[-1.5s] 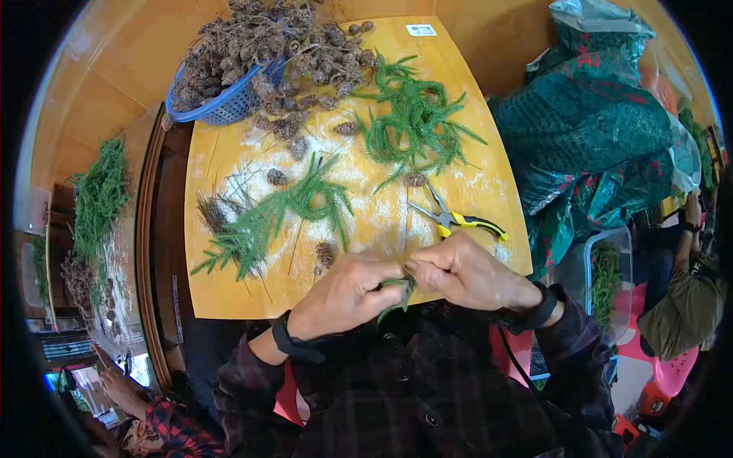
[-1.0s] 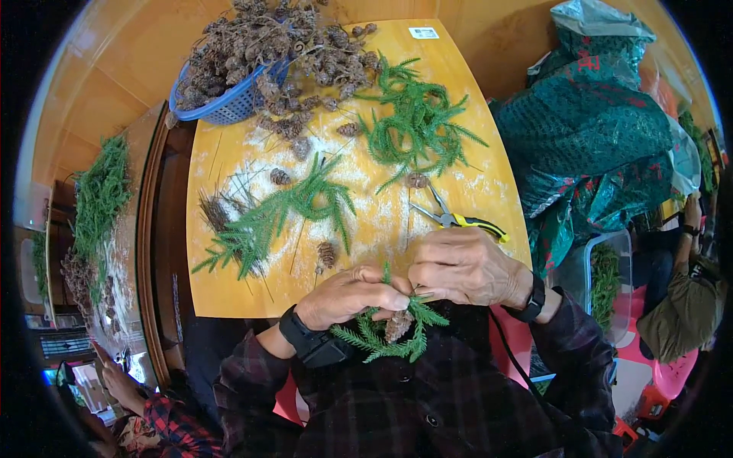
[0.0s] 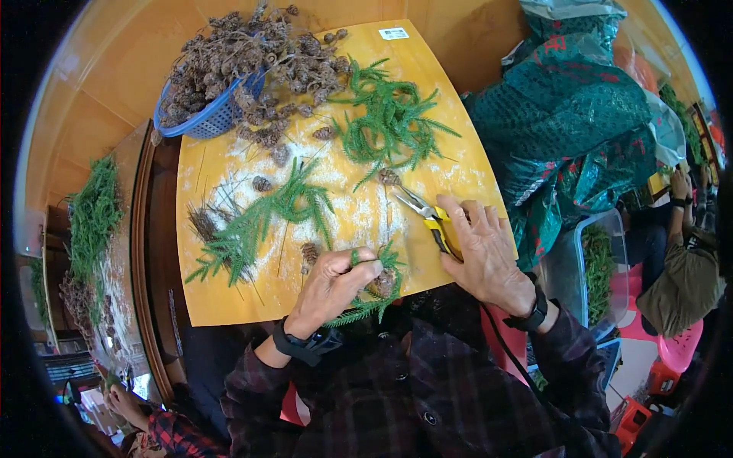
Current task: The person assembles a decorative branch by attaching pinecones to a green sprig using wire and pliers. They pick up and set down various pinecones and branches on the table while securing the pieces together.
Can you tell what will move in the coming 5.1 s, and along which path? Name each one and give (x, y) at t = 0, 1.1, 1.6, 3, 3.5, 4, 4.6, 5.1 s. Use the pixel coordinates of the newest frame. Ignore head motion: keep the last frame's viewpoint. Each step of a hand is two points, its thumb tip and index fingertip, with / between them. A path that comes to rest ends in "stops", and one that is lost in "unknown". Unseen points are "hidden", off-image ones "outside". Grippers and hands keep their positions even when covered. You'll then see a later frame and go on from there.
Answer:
yellow-handled pliers: (433, 216) (430, 257) (428, 257) (427, 277) (431, 283) (441, 229) (441, 211) (441, 211)
green sprig wreath with pinecone: (376, 289) (370, 288) (372, 288) (371, 286) (372, 292) (374, 286) (397, 285) (493, 207)
left hand: (377, 266)/(374, 276) (370, 258)/(364, 275) (370, 260)/(364, 276) (377, 266)/(375, 267) (379, 284)/(376, 275) (366, 270)/(371, 259) (378, 266)/(383, 256) (372, 243)/(378, 219)
right hand: (451, 258)/(448, 201) (441, 273)/(452, 255) (440, 274)/(449, 258) (442, 306)/(439, 286) (445, 309)/(436, 290) (449, 255)/(456, 240) (403, 286)/(411, 252) (516, 201)/(510, 199)

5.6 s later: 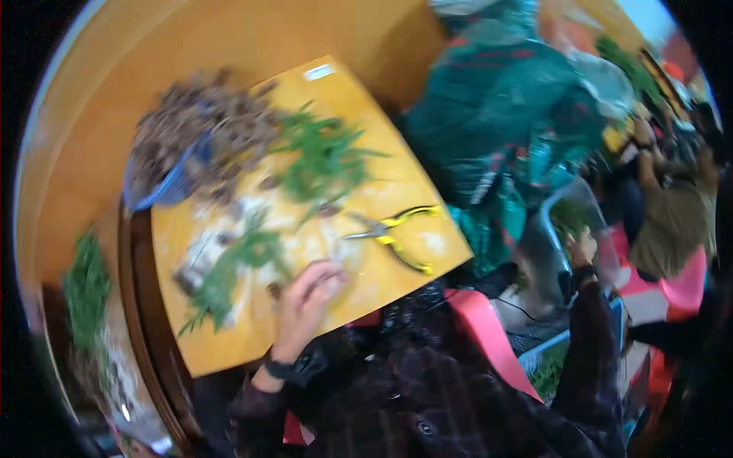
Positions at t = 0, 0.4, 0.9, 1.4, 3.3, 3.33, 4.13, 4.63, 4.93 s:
looped green sprig: (259, 247) (259, 247) (259, 247) (259, 247) (255, 247) (254, 246) (268, 241) (292, 252) (293, 242)
brown pinecone on wire: hidden hidden hidden (264, 234) (313, 277) (313, 277) (318, 268) (317, 272) (324, 256)
left hand: (332, 281)/(338, 272) (311, 293)/(320, 289) (206, 235)/(206, 225) (237, 244)/(242, 239) (257, 264)/(255, 251) (254, 263)/(252, 249) (249, 248)/(259, 238) (281, 268)/(288, 269) (287, 274)/(285, 262)
right hand: (586, 223)/(576, 227) (340, 242)/(331, 241) (305, 291)/(301, 284) (306, 277)/(301, 271) (308, 263)/(312, 265) (308, 262)/(312, 264) (312, 245)/(308, 250) (309, 258)/(310, 256) (312, 240)/(312, 246)

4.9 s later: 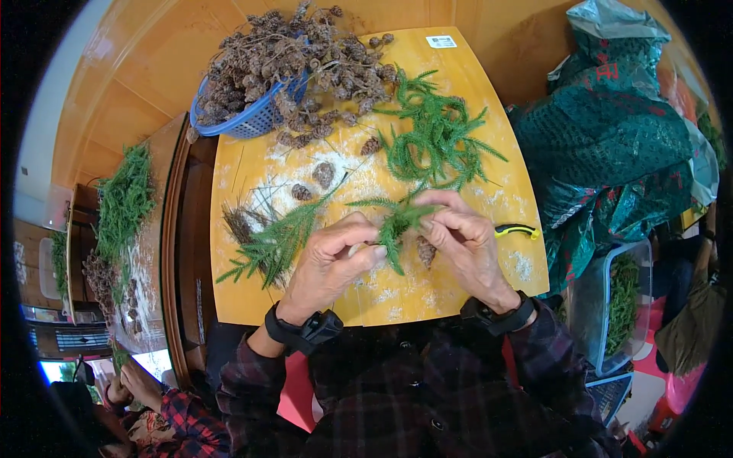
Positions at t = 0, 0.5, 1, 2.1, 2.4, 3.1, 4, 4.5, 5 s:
looped green sprig: (396, 223) (393, 217) (403, 228) (412, 226) (407, 220) (392, 237) (394, 228) (401, 232) (403, 278)
brown pinecone on wire: (426, 250) (418, 266) (448, 244) (455, 236) (454, 235) (429, 276) (423, 256) (419, 267) (415, 274)
left hand: (379, 256)/(381, 242) (388, 250)/(392, 237) (352, 218)/(365, 207) (374, 241)/(393, 224) (354, 234)/(368, 204) (374, 243)/(361, 249) (375, 233)/(378, 216) (388, 239)/(388, 227) (400, 263)/(395, 264)
right hand: (421, 229)/(416, 234) (412, 245)/(402, 252) (448, 212)/(436, 227) (457, 203)/(450, 218) (458, 204)/(445, 216) (436, 237)/(429, 248) (425, 233)/(424, 229) (420, 246)/(420, 237) (418, 249)/(421, 245)

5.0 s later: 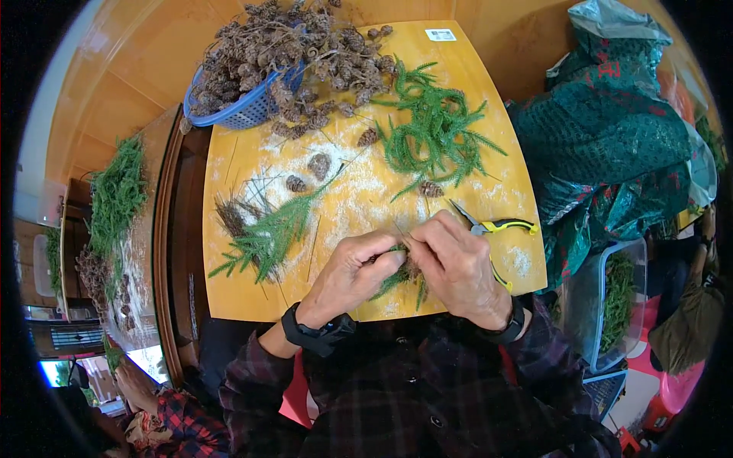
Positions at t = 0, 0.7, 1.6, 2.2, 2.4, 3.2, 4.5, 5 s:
looped green sprig: (400, 273) (410, 297) (409, 294) (412, 299) (411, 298) (400, 294) (398, 316) (397, 274)
brown pinecone on wire: (412, 268) (410, 302) (399, 293) (401, 300) (400, 302) (391, 292) (385, 309) (389, 269)
left hand: (397, 256)/(391, 258) (399, 291)/(401, 283) (402, 275)/(400, 285) (403, 284)/(407, 286) (402, 292)/(407, 286) (396, 270)/(394, 279) (394, 287)/(404, 287) (392, 257)/(393, 253)
right hand: (415, 242)/(419, 238) (406, 269)/(414, 269) (407, 258)/(406, 259) (409, 257)/(406, 261) (408, 260)/(405, 266) (405, 268)/(407, 262) (404, 283)/(403, 260) (403, 213)/(412, 240)

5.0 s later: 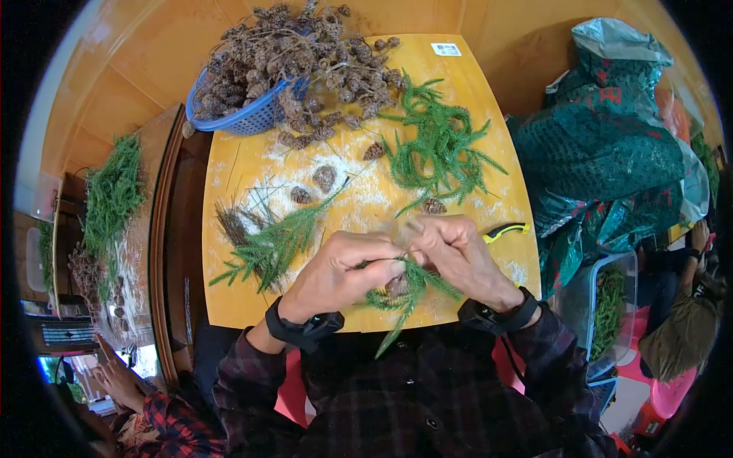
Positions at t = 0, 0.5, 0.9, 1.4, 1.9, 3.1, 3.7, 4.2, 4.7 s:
yellow-handled pliers: (489, 237) (489, 237) (489, 237) (489, 237) (489, 237) (456, 266) (456, 270) (453, 284) (451, 284)
looped green sprig: (403, 289) (399, 310) (401, 288) (405, 317) (404, 298) (401, 291) (398, 289) stops
brown pinecone on wire: (396, 284) (387, 304) (397, 282) (397, 311) (399, 292) (396, 287) (391, 287) hidden hidden
left hand: (399, 272)/(399, 268) (393, 279)/(403, 280) (398, 267)/(402, 264) (398, 283)/(411, 284) (401, 271)/(404, 271) (396, 268)/(398, 263) stops
right hand: (413, 231)/(419, 256) (406, 272)/(412, 263) (426, 227)/(424, 258) (413, 280)/(420, 267) (450, 265)/(463, 243) (459, 282)/(468, 254) (459, 285)/(465, 259) (458, 307)/(456, 297) (460, 310)/(458, 291)

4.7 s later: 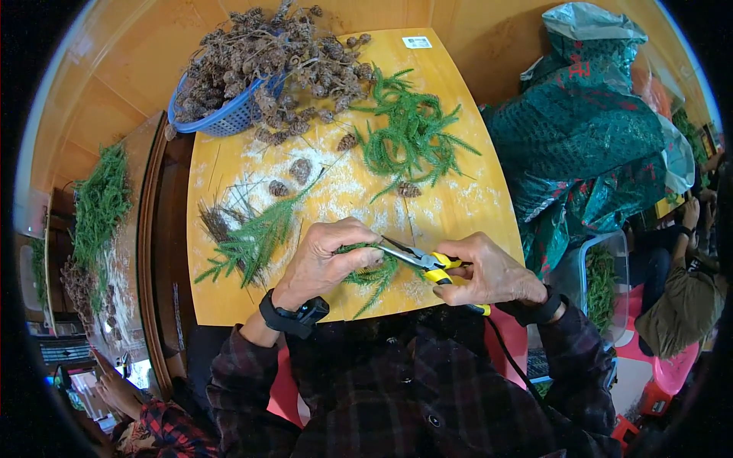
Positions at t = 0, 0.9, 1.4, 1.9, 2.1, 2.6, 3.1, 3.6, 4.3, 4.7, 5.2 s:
yellow-handled pliers: (429, 263) (427, 266) (448, 233) (451, 222) stops
looped green sprig: (372, 270) (372, 268) (377, 258) (406, 267) (420, 256) (459, 218) hidden hidden hidden hidden hidden
brown pinecone on wire: hidden hidden (375, 252) (396, 269) (420, 257) hidden hidden hidden hidden hidden hidden
small brown pinecone: hidden hidden hidden hidden hidden hidden hidden hidden hidden (272, 141) (336, 195)
left hand: (374, 256)/(376, 247) (373, 256)/(377, 244) (363, 240)/(374, 236) (396, 246)/(406, 225) (401, 256)/(402, 203) (406, 243)/(414, 205) (370, 237)/(378, 227) (370, 259)/(381, 266) (272, 173)/(270, 162) (268, 160)/(264, 151) (313, 202)/(316, 207)
right hand: (443, 291)/(439, 273) (436, 289)/(434, 274) (456, 250)/(460, 225) (413, 258)/(413, 238) (420, 249)/(411, 233) (489, 214)/(482, 217) (626, 247)/(612, 250) (442, 195)/(445, 199) (372, 236)/(384, 232) (371, 236)/(383, 234) (362, 216)/(362, 195)

